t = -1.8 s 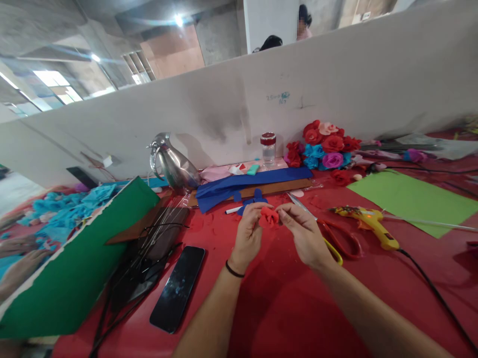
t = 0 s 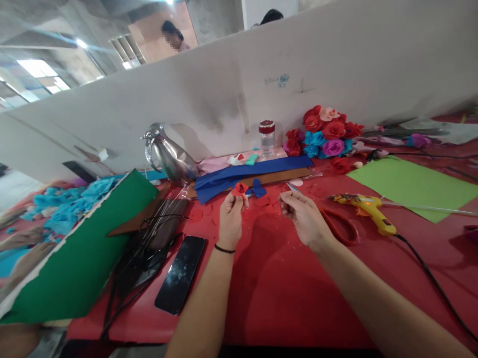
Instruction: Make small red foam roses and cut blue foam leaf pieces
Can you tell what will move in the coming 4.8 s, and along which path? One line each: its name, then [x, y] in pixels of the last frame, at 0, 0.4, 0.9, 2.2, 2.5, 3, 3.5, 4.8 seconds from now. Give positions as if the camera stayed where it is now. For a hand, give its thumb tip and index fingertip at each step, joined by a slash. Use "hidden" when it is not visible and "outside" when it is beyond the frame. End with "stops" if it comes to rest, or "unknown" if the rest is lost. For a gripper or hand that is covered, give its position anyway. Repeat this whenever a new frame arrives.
small red foam rose: [240, 189] [234, 188] [239, 189] [271, 203] [270, 203] [272, 202] [265, 196] [258, 197]
left hand: [240, 193]/[246, 202] [235, 192]/[240, 201] [240, 193]/[246, 199] [273, 206]/[267, 214] [274, 210]/[264, 212] [279, 209]/[270, 213] [266, 202]/[266, 214] [258, 202]/[262, 206]
right hand: [281, 196]/[283, 202] [261, 225]/[255, 218] [263, 225]/[261, 230] [276, 197]/[278, 192] [275, 201]/[278, 192] [280, 197]/[281, 190] [281, 205]/[291, 205] [282, 193]/[286, 197]

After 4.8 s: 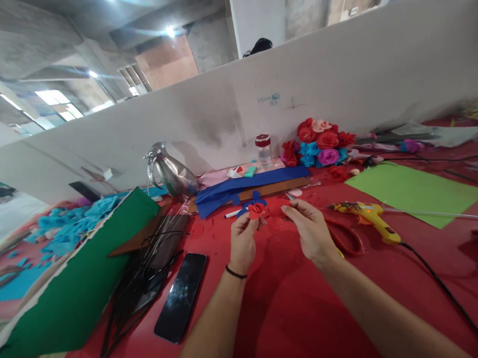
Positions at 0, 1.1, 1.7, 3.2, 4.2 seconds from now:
small red foam rose: [257, 211] [266, 213] stops
right hand: [280, 205]/[285, 209] [272, 213]/[269, 213] [275, 212]/[273, 215] stops

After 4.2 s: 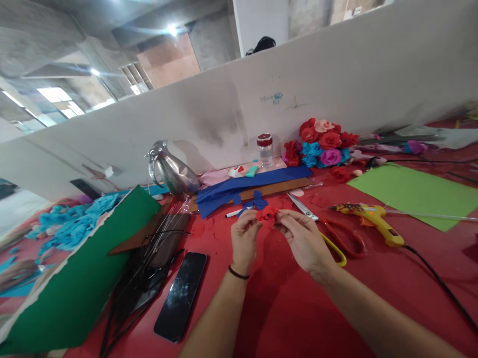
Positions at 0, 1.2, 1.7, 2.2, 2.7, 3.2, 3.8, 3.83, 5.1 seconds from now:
small red foam rose: [267, 216] [252, 208] [271, 218] [268, 217] [270, 212] [264, 215] [271, 207] [271, 207] [256, 209]
left hand: [264, 220]/[263, 221] [256, 213]/[256, 211] [272, 224]/[270, 224] [269, 222]/[268, 223] [271, 219]/[268, 224] [267, 222]/[268, 221] [272, 219]/[270, 217] [271, 219]/[269, 216] [261, 215]/[265, 216]
right hand: [277, 214]/[275, 216] [268, 227]/[264, 220] [265, 224]/[264, 222] [263, 231]/[267, 204] [294, 208]/[288, 203] [265, 227]/[264, 223] [270, 216]/[270, 216] [270, 216]/[269, 216] [278, 217]/[272, 215]

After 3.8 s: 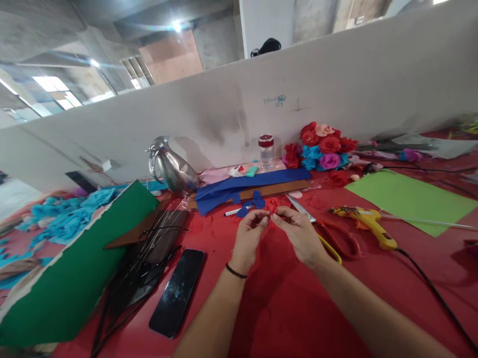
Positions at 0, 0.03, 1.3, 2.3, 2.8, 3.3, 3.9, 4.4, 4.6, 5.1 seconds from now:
small red foam rose: [271, 207] [271, 207] [256, 208] [265, 215] stops
left hand: [272, 219]/[269, 217] [270, 218]/[269, 216] [260, 214]/[264, 216] [264, 216]/[268, 220] [260, 217]/[265, 219] [260, 219]/[264, 222] [261, 222]/[265, 222] stops
right hand: [270, 215]/[270, 216] [269, 216]/[269, 216] [277, 217]/[271, 215] [272, 221]/[269, 220] [272, 225]/[266, 223] [273, 224]/[268, 223] [273, 222]/[271, 225] [272, 222]/[270, 221] [274, 224]/[267, 219] [275, 224]/[275, 228]

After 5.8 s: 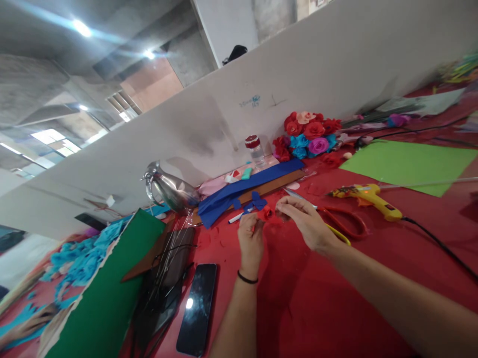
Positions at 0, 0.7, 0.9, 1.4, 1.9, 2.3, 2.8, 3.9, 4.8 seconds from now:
right hand: [276, 206]/[279, 216] [272, 211]/[277, 220] [271, 210]/[277, 218] [271, 213]/[274, 215] stops

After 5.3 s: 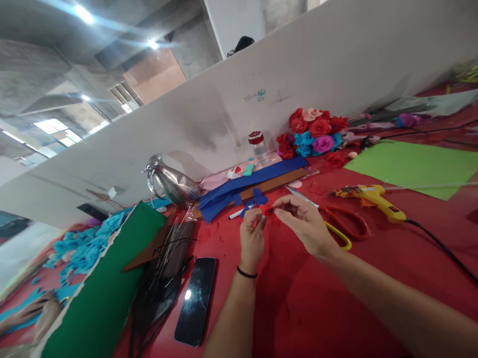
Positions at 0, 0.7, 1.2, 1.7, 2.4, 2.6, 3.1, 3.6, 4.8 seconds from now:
small red foam rose: [267, 210] [272, 210] [273, 212] [277, 215] [275, 212] [273, 213] [268, 213] [271, 215] [273, 216]
left hand: [265, 214]/[269, 215] [271, 216]/[272, 224] [271, 216]/[271, 223] [273, 219]/[275, 224] [270, 218]/[272, 222] [268, 218]/[271, 220] [266, 217]/[270, 215] [271, 220]/[274, 218] [271, 219]/[275, 218]
right hand: [275, 212]/[275, 210] [276, 207]/[276, 214] [277, 208]/[277, 211] [278, 205]/[280, 214] [276, 208]/[277, 215] [275, 208]/[276, 214] [274, 215]/[276, 219] [277, 213]/[276, 213] [281, 202]/[283, 209]

